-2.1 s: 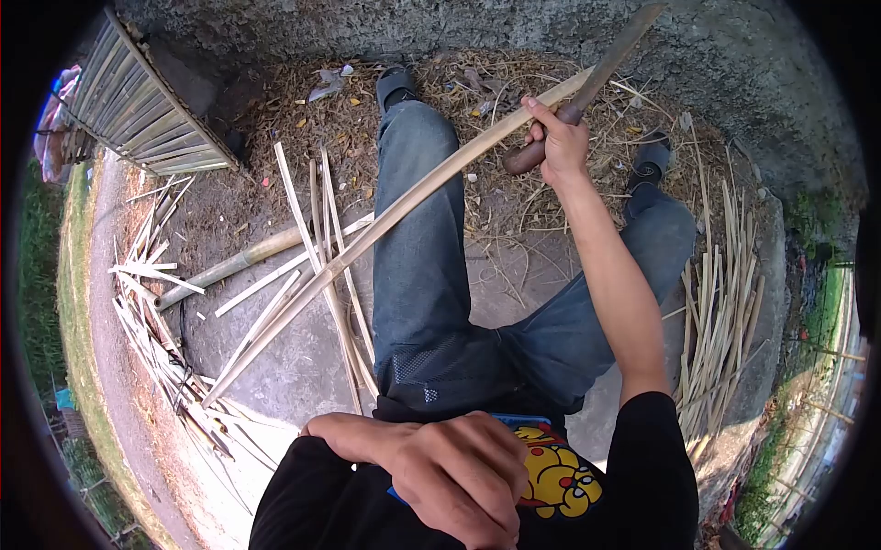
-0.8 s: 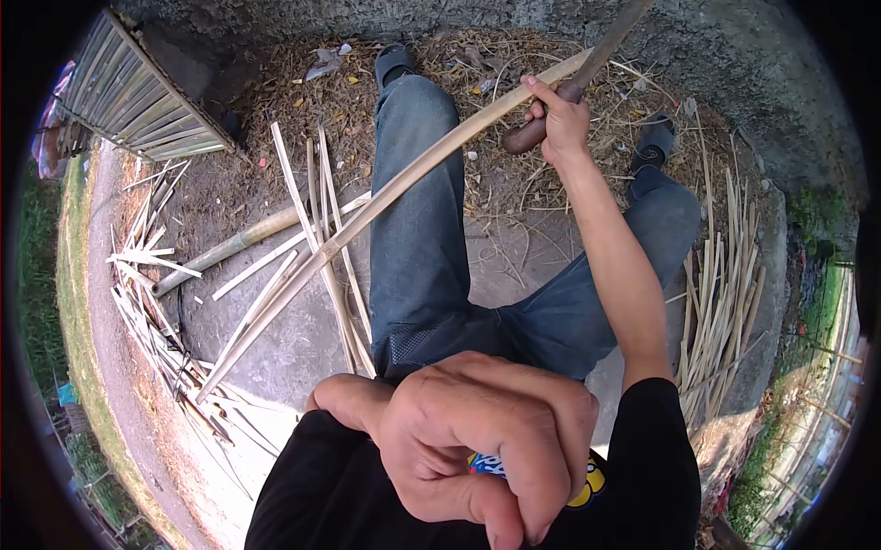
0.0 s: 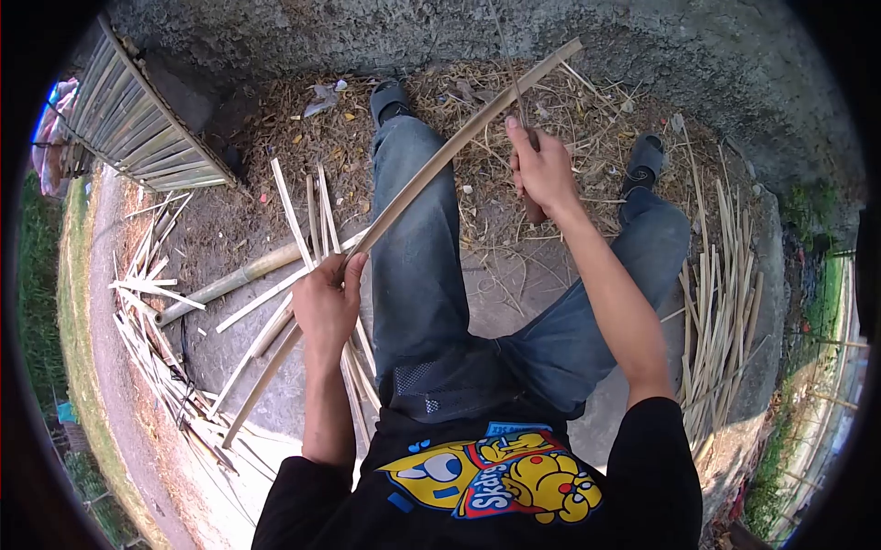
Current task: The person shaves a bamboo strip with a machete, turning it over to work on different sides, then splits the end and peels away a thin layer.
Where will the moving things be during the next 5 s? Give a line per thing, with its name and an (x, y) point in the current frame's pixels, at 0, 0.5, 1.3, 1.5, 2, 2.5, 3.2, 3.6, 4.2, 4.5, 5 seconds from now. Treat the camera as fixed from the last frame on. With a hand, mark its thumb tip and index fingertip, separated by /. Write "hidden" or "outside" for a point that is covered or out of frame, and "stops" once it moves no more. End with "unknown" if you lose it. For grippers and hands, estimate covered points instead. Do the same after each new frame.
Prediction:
machete with brown handle: (524, 126) (499, 78) (610, 69) (518, 54) (415, 169) (630, 78) (416, 117) (486, 86) (646, 76) (505, 58) (391, 141)
long thin bamboo strip: (383, 223) (376, 226) (352, 201) (366, 211) (371, 227) (345, 241) (380, 221) (393, 236) (341, 197) (403, 175) (418, 164)
left hand: (362, 252)/(351, 268) (348, 261)/(336, 273) (301, 283)/(298, 305) (323, 276)/(317, 302) (337, 280)/(334, 312) (297, 323)/(297, 349) (352, 252)/(350, 286) (357, 279)/(351, 312) (302, 295)/(304, 325) (374, 216)/(371, 254) (404, 194)/(398, 218)
right hand: (509, 121)/(514, 155) (520, 113)/(542, 135) (614, 83)/(598, 118) (535, 106)/(548, 134) (465, 187)/(498, 165) (629, 83)/(619, 112) (472, 172)/(497, 179) (519, 122)/(541, 139) (646, 88)/(632, 118) (537, 118)/(544, 147) (460, 184)/(499, 171)

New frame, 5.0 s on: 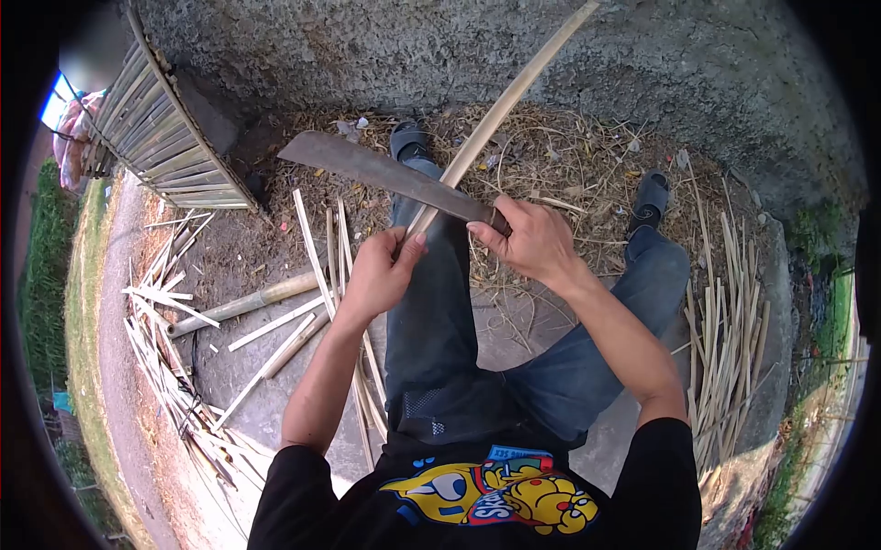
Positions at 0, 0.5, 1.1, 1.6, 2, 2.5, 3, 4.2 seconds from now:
machete with brown handle: (410, 184) (524, 102) (554, 79) (640, 101) (610, 129) (580, 133) (534, 152) (478, 172)
long thin bamboo strip: (434, 206) (441, 201) (448, 192) (195, 193) (159, 205) (441, 218) (435, 223) (416, 252)
left hand: (421, 233)/(414, 254) (424, 232)/(420, 211) (424, 233)/(419, 202) (209, 194)/(196, 183) (155, 222)/(155, 200) (431, 224)/(438, 212) (398, 268)/(384, 286) (367, 310)/(354, 330)
right hand: (471, 225)/(507, 215) (469, 184)/(493, 176) (483, 170)/(505, 179) (576, 182)/(591, 183) (545, 200)/(562, 200) (503, 176)/(522, 181) (493, 185)/(510, 203) (506, 210)/(526, 224)

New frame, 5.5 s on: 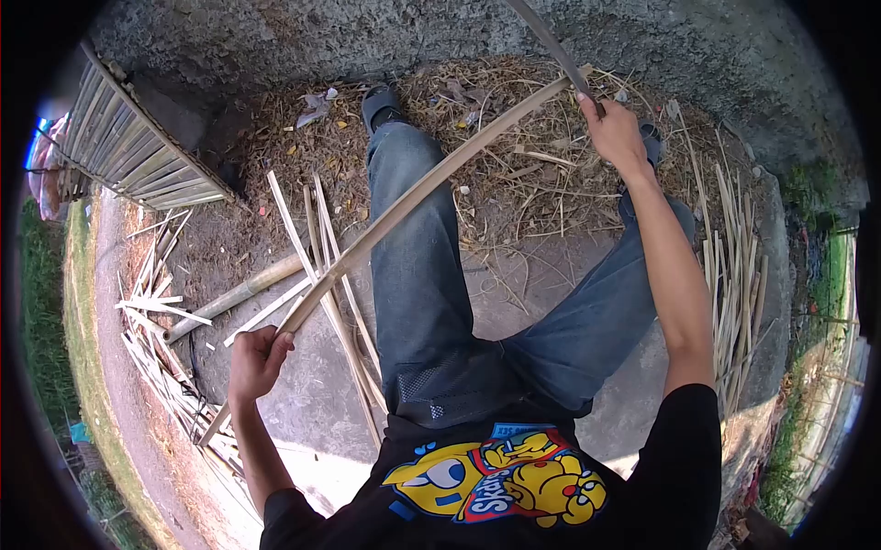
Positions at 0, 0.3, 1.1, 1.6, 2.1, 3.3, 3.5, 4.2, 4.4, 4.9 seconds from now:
machete with brown handle: (566, 63) (645, 90) (368, 199) (460, 101) (539, 60) (443, 61) (494, 51) (474, 82) (483, 76) (688, 98)
long thin bamboo strip: (374, 232) (328, 233) (390, 221) (388, 222) (416, 196) (269, 139) (303, 110) (417, 178) (414, 163) (333, 167)
left hand: (291, 330)/(282, 349) (246, 358)/(244, 379) (371, 263)/(364, 279) (371, 254)/(363, 268) (401, 219)/(387, 240) (395, 93)/(372, 100) (356, 78)/(337, 84) (380, 212)/(363, 250) (340, 238)/(324, 276) (252, 304)/(249, 335)
right hand: (581, 92)/(597, 122) (639, 87)/(637, 120) (431, 233)/(467, 216) (497, 149)/(524, 164) (556, 119)/(569, 139) (511, 155)/(533, 178) (545, 155)/(553, 185) (513, 140)/(538, 161) (529, 135)/(556, 146) (687, 98)/(665, 118)

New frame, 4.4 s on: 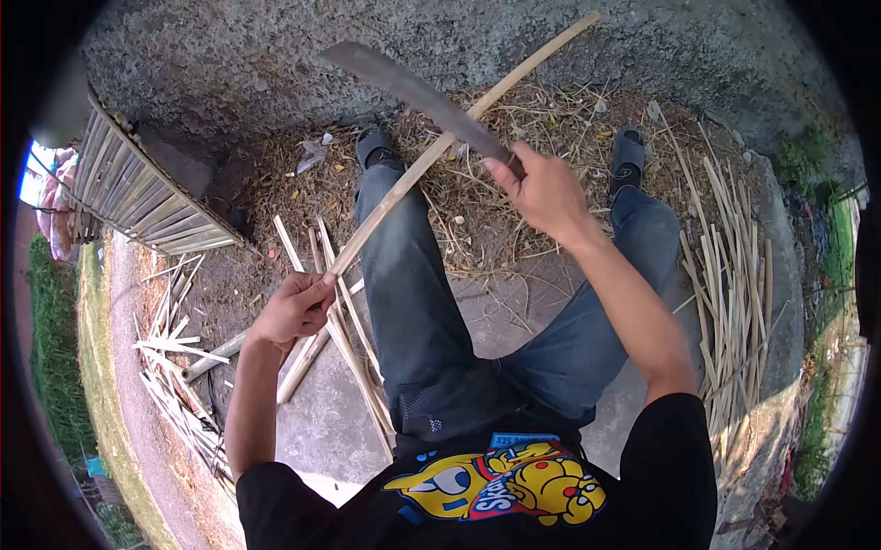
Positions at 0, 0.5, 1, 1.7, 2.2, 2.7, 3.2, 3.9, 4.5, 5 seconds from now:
machete with brown handle: (443, 114) (647, 95) (392, 163) (726, 160) (650, 343) (721, 351) (748, 365) (551, 237) (397, 206) (405, 161)
long thin bamboo strip: (391, 201) (326, 210) (392, 210) (298, 374) (305, 392) hidden hidden hidden hidden hidden
wide pale bamboo strip: hidden hidden hidden hidden hidden hidden (732, 298) (560, 121) (437, 145) (430, 218)
left hand: (333, 271)/(322, 305) (262, 334)/(261, 362) (315, 333)/(302, 361) (301, 379)/(312, 389) (359, 367)/(339, 348) (348, 333)/(339, 304) (308, 274)/(297, 261) (502, 181)/(531, 208) (365, 289)/(367, 320) (369, 341)/(363, 365)
right hand: (490, 162)/(520, 167) (647, 96)/(629, 120) (463, 205)/(493, 202) (715, 146)/(707, 161) (642, 333)/(645, 340) (711, 336)/(706, 340) (757, 351)/(759, 347) (400, 325)/(432, 318) (447, 257)/(477, 246) (451, 192)/(482, 195)

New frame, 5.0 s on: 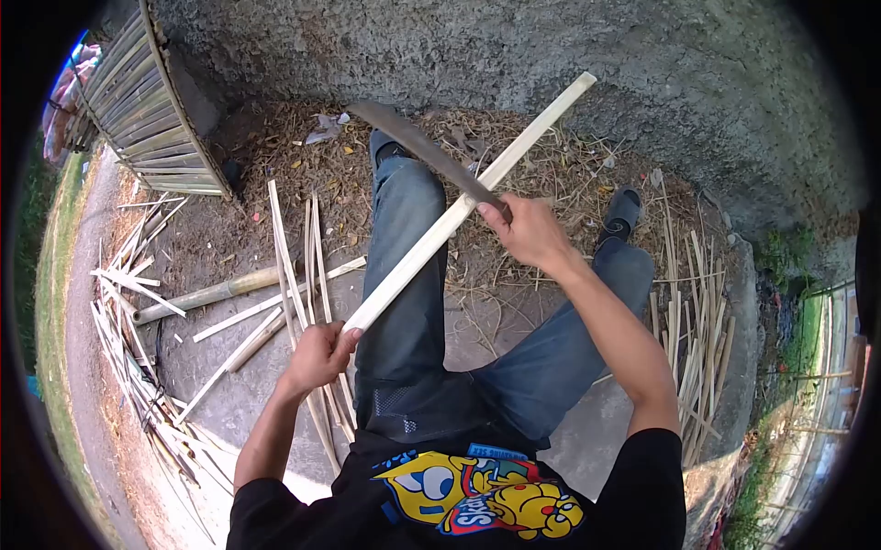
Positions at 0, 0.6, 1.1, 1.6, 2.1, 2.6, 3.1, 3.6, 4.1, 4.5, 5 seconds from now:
machete with brown handle: (443, 162) (436, 186) (590, 138) (413, 205) (547, 122) (577, 115) (587, 143) (613, 156) (603, 194) (632, 210) (539, 163)
wide pale bamboo strip: (447, 223) (422, 224) (398, 223) (415, 234) (407, 234) (403, 238) (414, 224) (231, 124) (394, 224) (391, 231) (415, 238)
left hand: (359, 328)/(344, 351) (317, 340)/(303, 360) (297, 345)/(283, 365) (327, 316)/(307, 327) (314, 346)/(293, 360) (299, 350)/(279, 363) (297, 329)/(276, 342) (277, 198)/(293, 209) (462, 190)/(477, 196) (364, 215)/(340, 180) (352, 285)/(332, 308)
right hand: (481, 204)/(503, 214) (479, 213)/(509, 206) (587, 150)/(581, 182) (455, 241)/(480, 242) (560, 155)/(568, 181) (576, 133)/(582, 170) (587, 155)/(579, 186) (558, 177)/(569, 186) (551, 175)/(554, 183) (597, 183)/(607, 189) (511, 206)/(523, 214)

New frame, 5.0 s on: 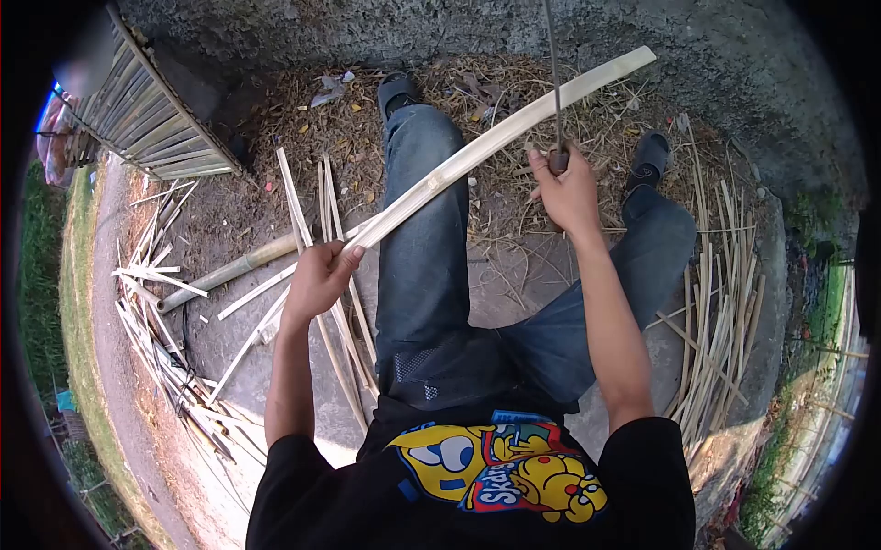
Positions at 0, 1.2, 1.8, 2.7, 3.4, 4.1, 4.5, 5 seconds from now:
machete with brown handle: (557, 99) (576, 66) (675, 117) (395, 153) (542, 76) (441, 151) (667, 94) (527, 111)
wide pale bamboo strip: (427, 188) (416, 204) (397, 212) (417, 179) (411, 176) (428, 192) (383, 194) (445, 163)
left hand: (361, 245)/(343, 271) (331, 292)/(312, 321) (275, 324)/(269, 354) (363, 234)/(347, 256) (339, 253)/(327, 277) (336, 258)/(321, 278) (284, 307)/(284, 328) (409, 207)/(389, 203)
right hand: (530, 147)/(544, 155) (591, 89)/(610, 113) (675, 104)/(662, 133) (445, 196)/(481, 183) (555, 114)/(572, 137) (498, 181)/(524, 173) (660, 102)/(645, 120) (543, 166)/(542, 174)

